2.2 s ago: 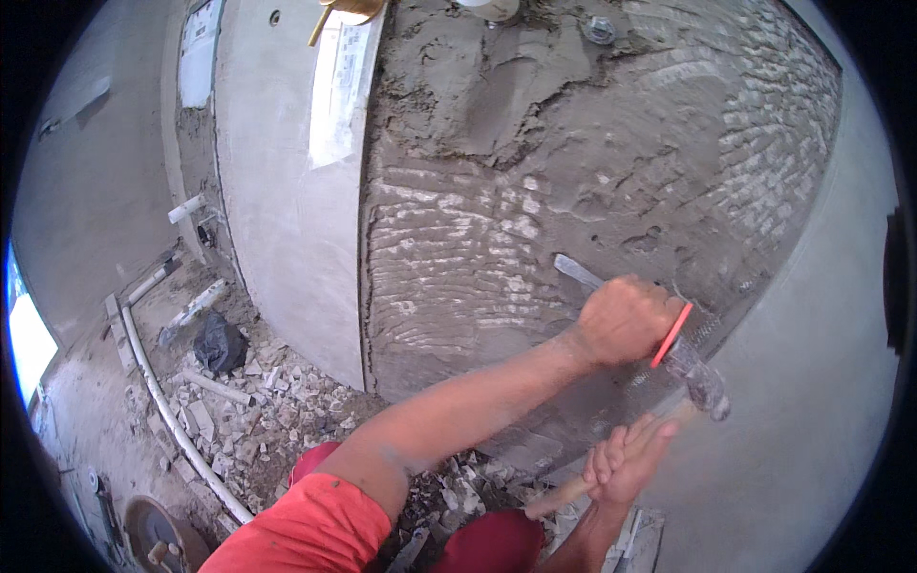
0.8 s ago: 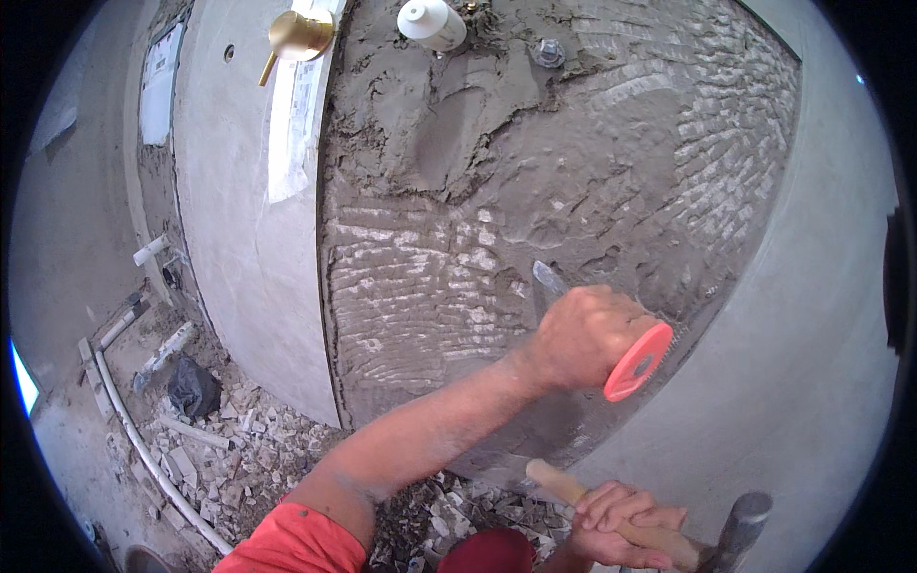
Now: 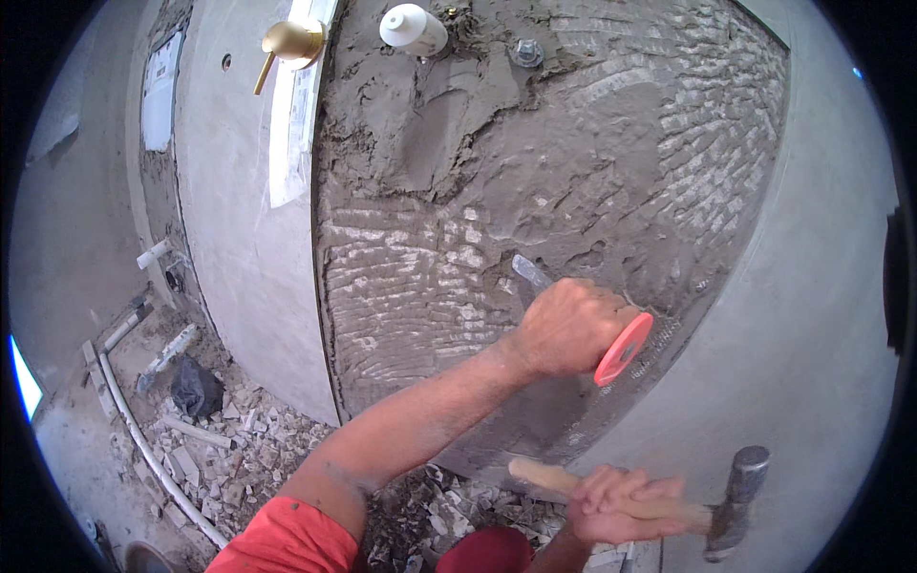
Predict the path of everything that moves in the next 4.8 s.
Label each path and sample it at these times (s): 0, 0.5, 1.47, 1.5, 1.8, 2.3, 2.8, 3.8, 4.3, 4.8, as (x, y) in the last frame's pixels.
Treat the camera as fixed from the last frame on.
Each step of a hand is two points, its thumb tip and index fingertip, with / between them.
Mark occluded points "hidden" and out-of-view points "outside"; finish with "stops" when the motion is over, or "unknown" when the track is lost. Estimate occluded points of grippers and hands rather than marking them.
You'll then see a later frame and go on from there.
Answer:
steel chisel with orange guard: (570, 307) (572, 303) (565, 301) (568, 302) (560, 298) (564, 312) (573, 302) (573, 289) (555, 288) (564, 288)
hammer with wooden handle: (659, 509) (610, 450) (646, 469) (653, 482) (623, 455) (657, 485) (616, 462) (619, 443) (600, 443) (632, 470)
left hand: (615, 343)/(621, 324) (615, 337)/(619, 322) (612, 327)/(610, 316) (613, 329)/(610, 318) (609, 326)/(602, 316) (609, 346)/(611, 331) (618, 344)/(619, 322) (622, 317)/(618, 308) (607, 318)/(600, 307) (613, 312)/(605, 305)
right hand: (660, 513)/(626, 473) (634, 468)/(597, 447) (661, 476)/(624, 457) (667, 487)/(632, 463) (653, 460)/(609, 455) (681, 496)/(641, 476) (621, 476)/(598, 460) (647, 442)/(605, 434) (625, 446)/(595, 442) (648, 456)/(602, 449)

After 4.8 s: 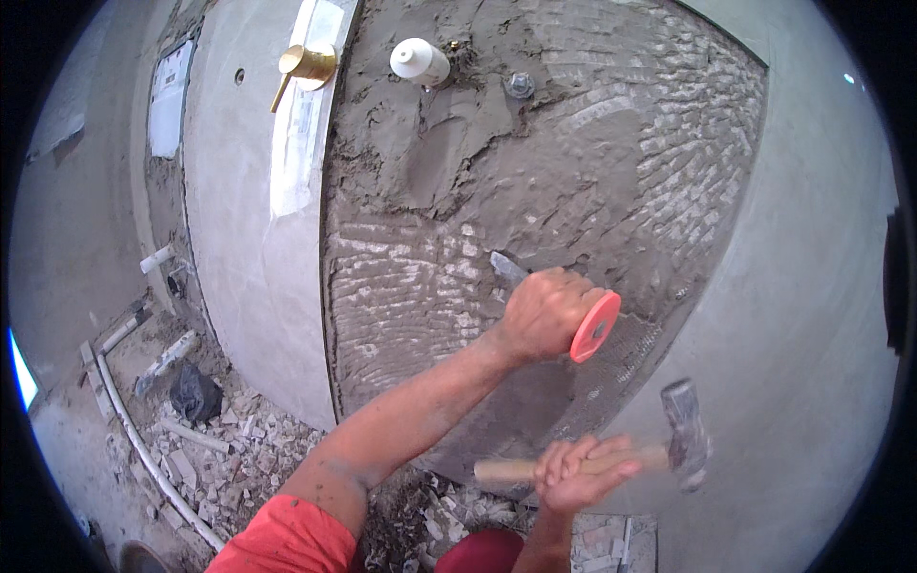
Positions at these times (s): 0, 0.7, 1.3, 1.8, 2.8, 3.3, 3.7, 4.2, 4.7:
steel chisel with orange guard: (547, 294) (538, 327) (531, 314) (536, 341) (539, 351) (533, 349) (533, 341) (514, 341) (531, 348)
hammer with wooden handle: (616, 461) (620, 517) (582, 452) (598, 485) (604, 511) (567, 476) (566, 465) (567, 483) (559, 485)
left hand: (593, 315)/(586, 309) (583, 356)/(588, 340) (577, 342)/(579, 322) (575, 372)/(575, 359) (580, 380)/(584, 361) (575, 377)/(577, 361) (578, 363)/(575, 355) (557, 369)/(560, 355) (573, 377)/(577, 362)
right hand: (630, 447)/(587, 443) (620, 531)/(607, 492) (600, 451)/(566, 455) (629, 485)/(589, 475) (587, 509)/(575, 492) (573, 481)/(558, 476) (604, 458)/(573, 459) (598, 472)/(561, 477) (562, 493)/(548, 481)

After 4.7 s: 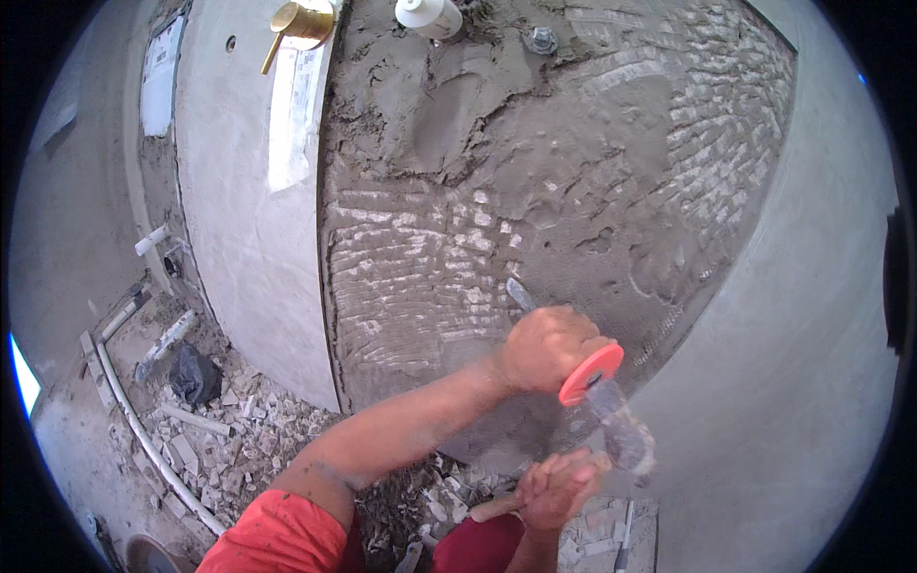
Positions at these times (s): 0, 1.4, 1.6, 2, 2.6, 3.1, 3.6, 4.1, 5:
steel chisel with orange guard: (553, 329) (545, 325) (552, 325) (546, 314) (581, 341) (591, 319) (593, 314) (582, 306) (569, 303)
hammer with wooden handle: (576, 477) (594, 482) (593, 490) (568, 453) (619, 513) (644, 528) (618, 476) (621, 453) (607, 468)
left hand: (597, 362)/(602, 347) (585, 364)/(587, 348) (588, 357)/(600, 340) (588, 350)/(601, 330) (616, 379)/(630, 362) (635, 356)/(644, 339) (633, 348)/(632, 337) (627, 338)/(624, 327) (613, 335)/(614, 324)
right hand: (580, 487)/(564, 472) (628, 482)/(591, 470) (617, 489)/(580, 473) (597, 456)/(564, 445) (633, 520)/(604, 499) (637, 532)/(621, 501) (637, 474)/(613, 463) (644, 449)/(616, 445) (613, 442)/(586, 444)

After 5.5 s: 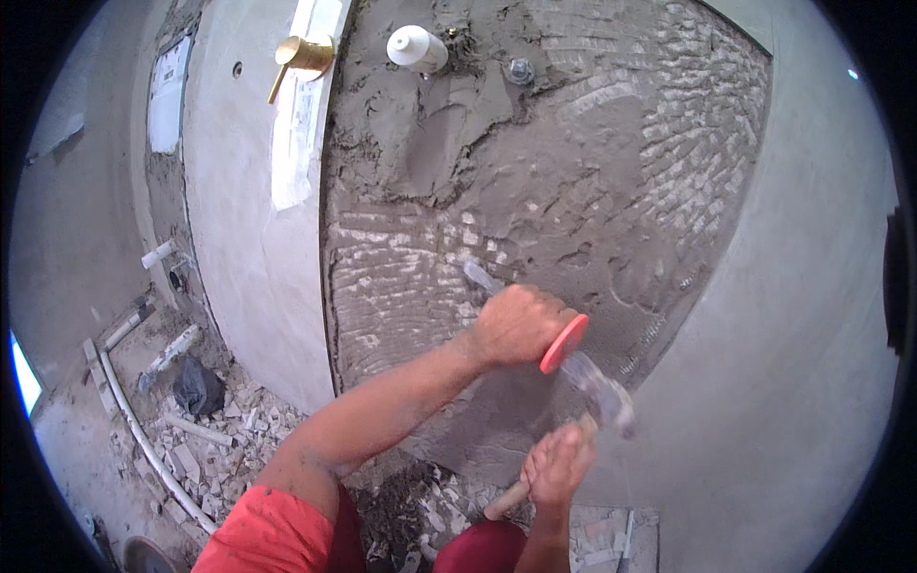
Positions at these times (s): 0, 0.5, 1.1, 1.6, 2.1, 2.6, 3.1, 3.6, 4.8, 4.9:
steel chisel with orange guard: (517, 307) (536, 313) (542, 328) (540, 324) (562, 362) (566, 349) (572, 345) (571, 344) stops
hammer with wooden handle: (562, 450) (564, 459) (615, 487) (567, 458) (623, 495) (612, 500) (637, 521) (601, 476) (607, 465) (628, 484)
left hand: (557, 338)/(561, 322) (578, 346)/(577, 334) (586, 360)/(583, 348) (578, 358)/(581, 344) (600, 390)/(596, 377) (605, 384)/(608, 367) (610, 378)/(617, 358) (606, 375)/(612, 356) (607, 362)/(605, 352) (609, 361)/(606, 351)
right hand: (581, 434)/(559, 440) (578, 449)/(552, 449) (639, 484)/(601, 472) (589, 447)/(562, 452) (649, 499)/(615, 479) (585, 505)/(586, 500) (620, 525)/(607, 508) (631, 477)/(608, 456) (628, 452)/(598, 453) (658, 477)/(625, 470)

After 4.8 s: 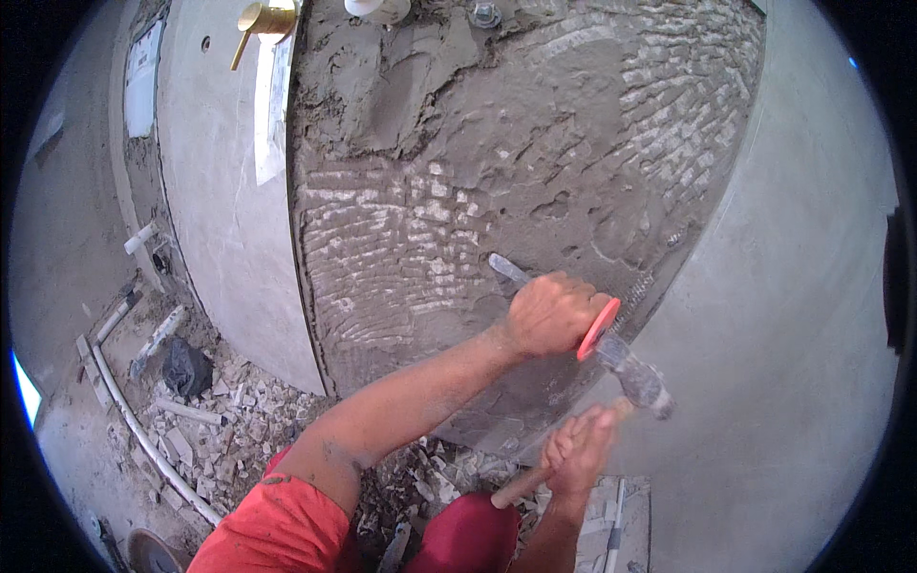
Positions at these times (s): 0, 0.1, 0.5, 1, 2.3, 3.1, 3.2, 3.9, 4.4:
steel chisel with orange guard: (547, 295) (547, 296) (553, 292) (537, 287) (557, 297) (551, 330) (547, 333) (543, 324) (540, 319)
hammer with wooden handle: (593, 433) (616, 454) (625, 448) (586, 425) (609, 479) (632, 486) (633, 492) (576, 455) (605, 479)
left hand: (592, 322)/(588, 310) (593, 320)/(589, 309) (598, 312)/(591, 305) (583, 317)/(581, 305) (601, 331)/(608, 313) (592, 364)/(598, 350) (588, 364)/(595, 349) (583, 354)/(581, 343) (582, 351)/(592, 333)
right hand: (616, 419)/(584, 420) (648, 448)/(612, 439) (653, 436)/(612, 432) (608, 408)/(579, 420) (611, 469)/(591, 445) (665, 495)/(625, 476) (661, 503)/(624, 481) (544, 446)/(558, 447) (609, 470)/(581, 464)

